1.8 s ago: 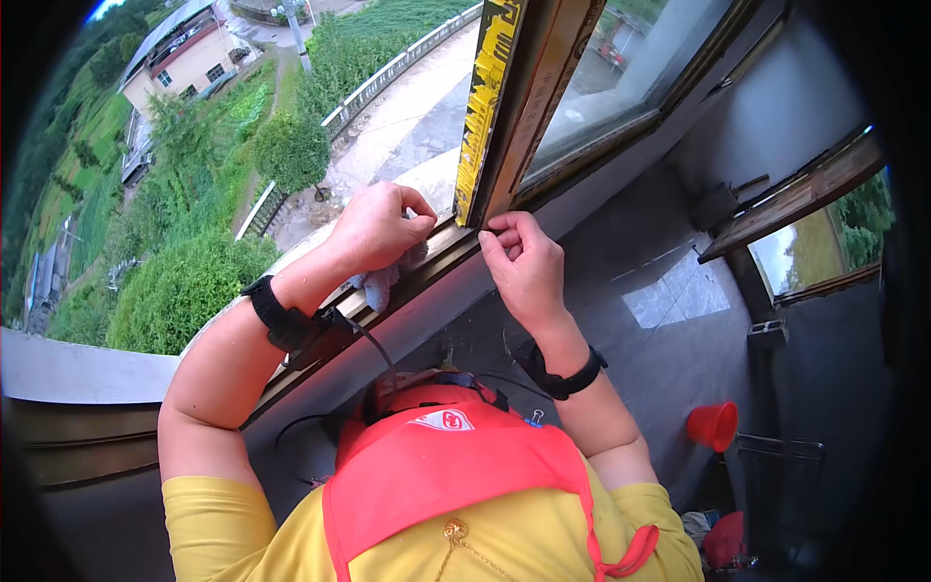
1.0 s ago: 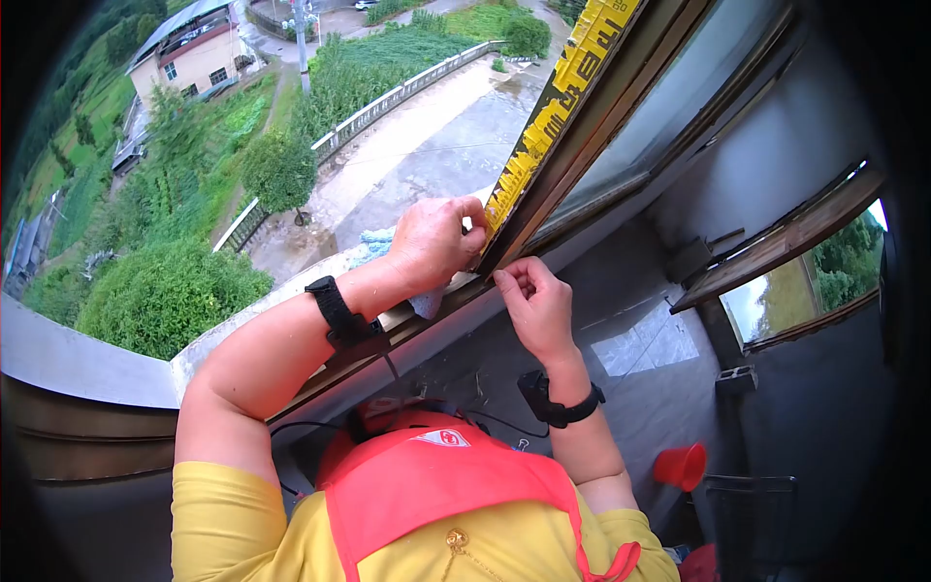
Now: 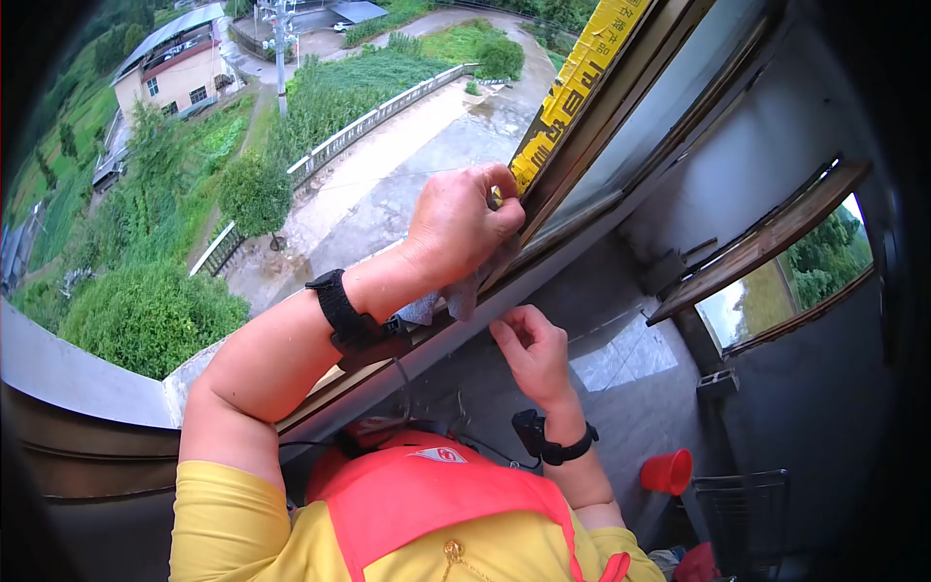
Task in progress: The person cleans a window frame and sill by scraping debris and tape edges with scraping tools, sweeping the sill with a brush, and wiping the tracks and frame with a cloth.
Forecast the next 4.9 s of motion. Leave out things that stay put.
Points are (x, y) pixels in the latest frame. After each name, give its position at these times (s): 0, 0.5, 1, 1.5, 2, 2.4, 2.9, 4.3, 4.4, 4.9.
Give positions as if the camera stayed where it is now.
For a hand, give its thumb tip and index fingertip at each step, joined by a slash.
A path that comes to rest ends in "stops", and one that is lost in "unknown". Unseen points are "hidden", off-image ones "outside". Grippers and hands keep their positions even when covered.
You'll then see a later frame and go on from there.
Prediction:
blue-grey cleaning cloth: (460, 288) (458, 267) (438, 253) outside (449, 258) (528, 121) (565, 108) (478, 239) (478, 262) (483, 176)
left hand: (509, 202)/(501, 195) (510, 171)/(504, 163) (480, 154)/(467, 155) unknown
right hand: (496, 323)/(502, 327) (495, 336)/(502, 338) (499, 338)/(505, 341) (513, 332)/(518, 334) (494, 325)/(500, 327) (505, 326)/(508, 329) (512, 322)/(514, 326) (502, 330)/(504, 335) (497, 333)/(500, 338) (486, 342)/(490, 345)

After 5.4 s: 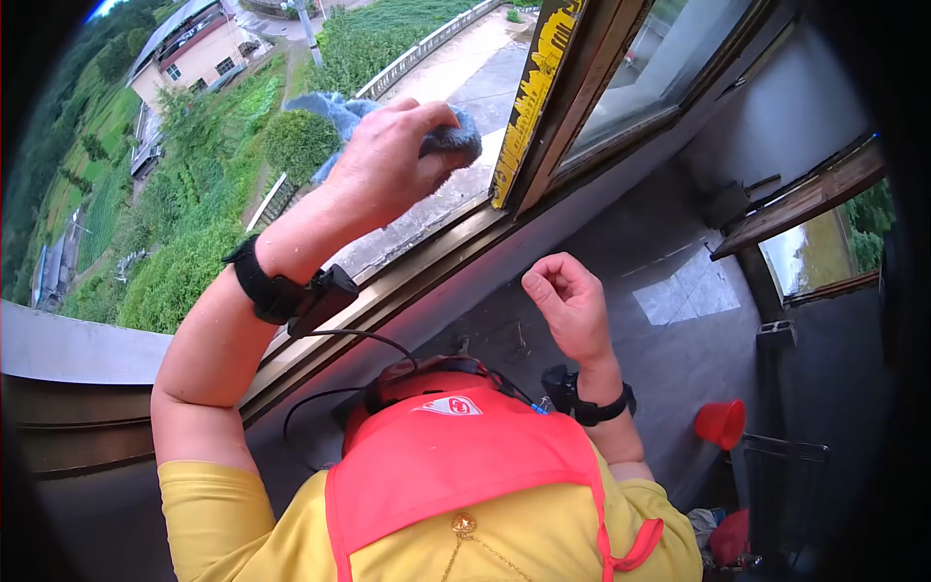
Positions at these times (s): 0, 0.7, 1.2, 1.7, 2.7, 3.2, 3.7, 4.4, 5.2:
blue-grey cleaning cloth: (393, 128) (453, 170) (295, 112) (383, 229) (399, 394) (369, 311) (233, 424) (502, 349) (277, 387)
left hand: (456, 153)/(451, 122) (442, 201)/(460, 182) (274, 85)/(262, 84) (277, 310)/(266, 275) (234, 461)/(235, 453) (251, 464)/(253, 458) (258, 478)/(258, 470) (286, 455)/(290, 449) (289, 448)/(291, 442)
right hand: (526, 277)/(530, 281) (545, 274)/(548, 279) (523, 262)/(524, 254) (413, 202)/(408, 171) (406, 366)/(413, 356) (344, 341)/(360, 315) (258, 446)/(241, 397) (509, 350)/(504, 331) (315, 354)/(305, 338)

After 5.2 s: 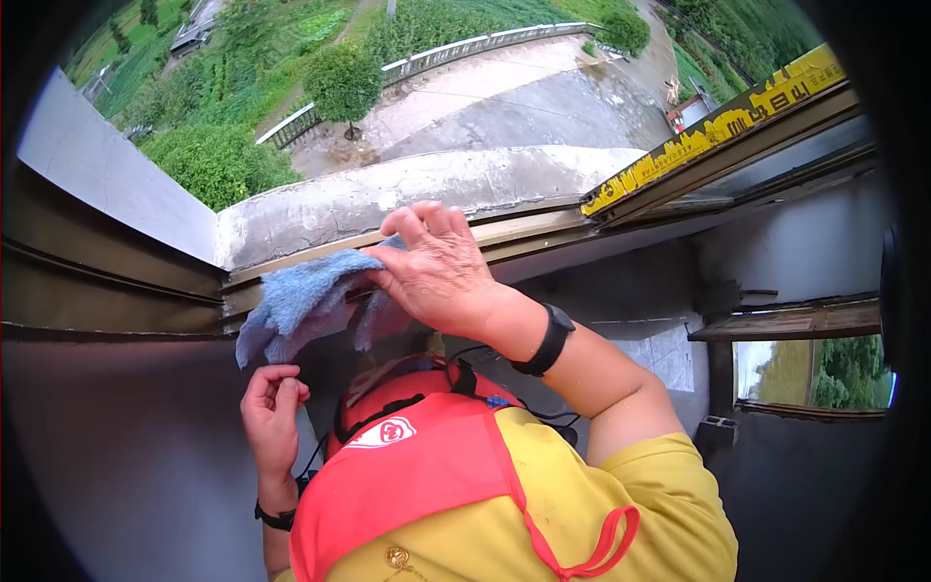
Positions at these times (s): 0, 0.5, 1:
blue-grey cleaning cloth: (317, 300) (623, 310) (636, 264)
left hand: (292, 377)/(297, 370) (477, 284)/(485, 273) (723, 193)/(707, 142)
right hand: (382, 277)/(376, 256) (636, 325)/(649, 314) (653, 189)/(678, 193)

